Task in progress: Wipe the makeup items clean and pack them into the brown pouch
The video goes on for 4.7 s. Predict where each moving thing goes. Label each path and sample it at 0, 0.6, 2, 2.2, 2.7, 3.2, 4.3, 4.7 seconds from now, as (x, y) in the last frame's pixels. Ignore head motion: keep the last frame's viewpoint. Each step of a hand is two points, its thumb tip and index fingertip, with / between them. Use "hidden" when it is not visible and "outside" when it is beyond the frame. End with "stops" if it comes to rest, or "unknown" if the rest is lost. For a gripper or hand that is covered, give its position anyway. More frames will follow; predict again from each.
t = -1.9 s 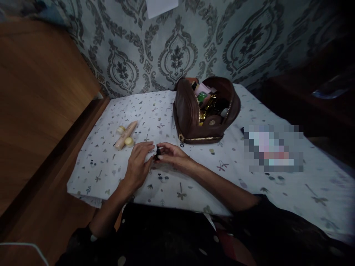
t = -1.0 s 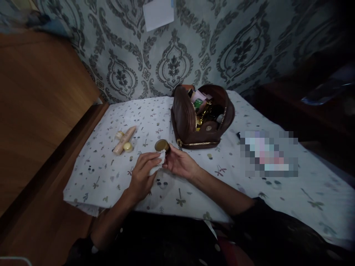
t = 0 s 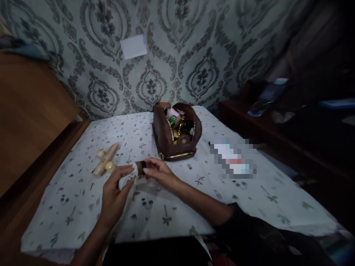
white wipe: (132, 174) (146, 169) (152, 176) stops
dark jar with gold lid: (141, 168) (179, 123) hidden hidden hidden hidden hidden hidden
left hand: (133, 176)/(134, 171) (150, 168)/(151, 164) (153, 176)/(157, 171) stops
right hand: (144, 169)/(143, 164) (181, 128)/(179, 118) (182, 128)/(182, 124) (182, 128)/(183, 124) (181, 130)/(185, 132) (184, 132)/(185, 135) (185, 131)/(182, 134) (184, 116)/(178, 119)

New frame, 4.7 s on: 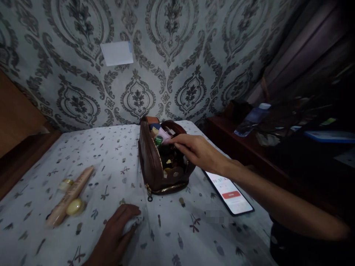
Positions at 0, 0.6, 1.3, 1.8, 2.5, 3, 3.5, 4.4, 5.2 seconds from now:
white wipe: (133, 222) (111, 220) hidden hidden (114, 217) (118, 218) (109, 212) (113, 218) (108, 210)
small jar with yellow lid: (67, 185) (67, 185) (67, 185) (55, 187) (128, 199) (133, 198) (127, 206) (124, 218) (125, 205)
left hand: (134, 224)/(140, 214) (113, 221)/(118, 211) (60, 184)/(65, 175) (63, 187)/(62, 183) (118, 214)/(123, 191) (115, 222)/(124, 210) (112, 210)/(121, 200) (109, 216)/(121, 207) (111, 208)/(116, 199)
right hand: (175, 145)/(166, 146) (154, 205)/(172, 224) (102, 232)/(122, 241) (96, 246)/(114, 256) (124, 212)/(123, 196) (128, 208)/(129, 196) (122, 216)/(126, 200) (124, 222)/(119, 213) (119, 218)/(123, 194)

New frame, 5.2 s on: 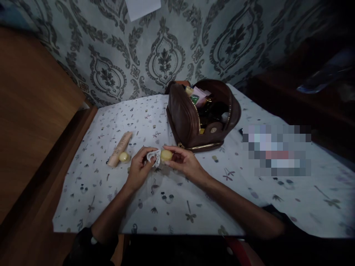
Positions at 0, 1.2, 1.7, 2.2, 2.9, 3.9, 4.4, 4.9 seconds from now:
white wipe: (154, 157) (151, 160) (161, 164) (154, 160) (159, 160) stops
small jar with yellow lid: (166, 156) (164, 157) (168, 151) (168, 162) (211, 102) (204, 104) stops
left hand: (156, 156)/(158, 151) (154, 156)/(157, 153) (162, 159)/(158, 159) (157, 153)/(155, 154) (162, 153)/(158, 155) stops
right hand: (163, 162)/(162, 148) (167, 161)/(165, 152) (165, 159)/(171, 148) (168, 169)/(166, 159) (214, 104)/(212, 100) (205, 106)/(207, 106) (213, 116)/(218, 125) (220, 118)/(217, 124)

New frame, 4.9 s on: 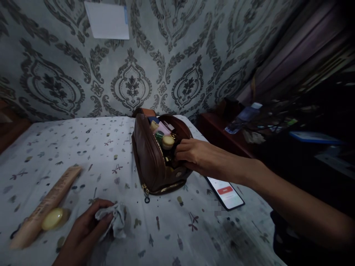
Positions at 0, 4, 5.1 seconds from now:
small bottle with shiny gold cap: hidden (190, 146) (170, 169)
left hand: (115, 208)/(113, 207) (157, 207)/(169, 188) (158, 204)/(173, 181)
right hand: (182, 160)/(179, 167) (193, 157)/(194, 151) (193, 158)/(190, 165)

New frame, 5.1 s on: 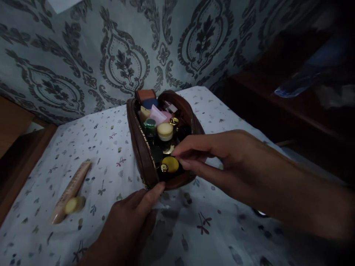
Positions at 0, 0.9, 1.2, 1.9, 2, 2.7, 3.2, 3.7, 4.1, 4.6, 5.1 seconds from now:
white wipe: hidden (45, 214) (72, 205) (119, 216) (120, 208) (122, 203) (119, 211) (104, 220) (105, 217) (112, 214) (103, 211)
small jar with yellow lid: (74, 205) (74, 205) (91, 205) (132, 205) (134, 203) (135, 198) (138, 203) (128, 204) (131, 203) (134, 208) (125, 211)
left hand: (149, 207)/(165, 183) (43, 214)/(53, 202) (71, 213)/(76, 198) (115, 226)/(122, 200) (118, 221)/(125, 197) (116, 213)/(124, 194) (112, 220)/(120, 200) (102, 216)/(111, 226) (102, 221)/(118, 213) (106, 222)/(114, 215) (102, 217)/(107, 196)
right hand: (179, 159)/(176, 168) (162, 251)/(159, 254) (138, 260)/outside (101, 255)/(113, 226) (108, 245)/(117, 222) (109, 240)/(126, 207) (113, 234)/(125, 207) (110, 239)/(116, 202) (108, 236)/(119, 206) (110, 235)/(124, 204) (102, 248)/(115, 213)

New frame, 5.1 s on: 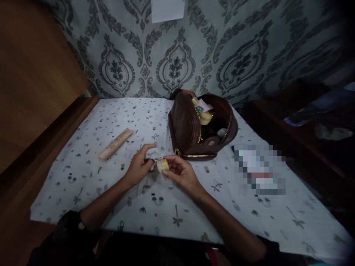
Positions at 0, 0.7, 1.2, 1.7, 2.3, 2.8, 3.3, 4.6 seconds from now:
white wipe: (153, 157) (157, 163) (151, 160) (157, 167) (160, 166) (155, 161) (159, 165) (167, 173)
small jar with yellow lid: (163, 166) (163, 166) (159, 167) (168, 159) (170, 157) (168, 161) (170, 156) hidden
left hand: (152, 161)/(157, 149) (160, 161)/(164, 159) (159, 155)/(158, 159) (163, 162)/(164, 161) (165, 166)/(164, 163) (160, 159)/(160, 157) (163, 164)/(164, 161) (164, 174)/(175, 171)
right hand: (162, 171)/(163, 160) (161, 173)/(163, 162) (160, 175)/(162, 162) (165, 166)/(174, 157) (168, 163)/(173, 156) (167, 166)/(167, 155) (170, 162)/(173, 152) (170, 173)/(168, 167)

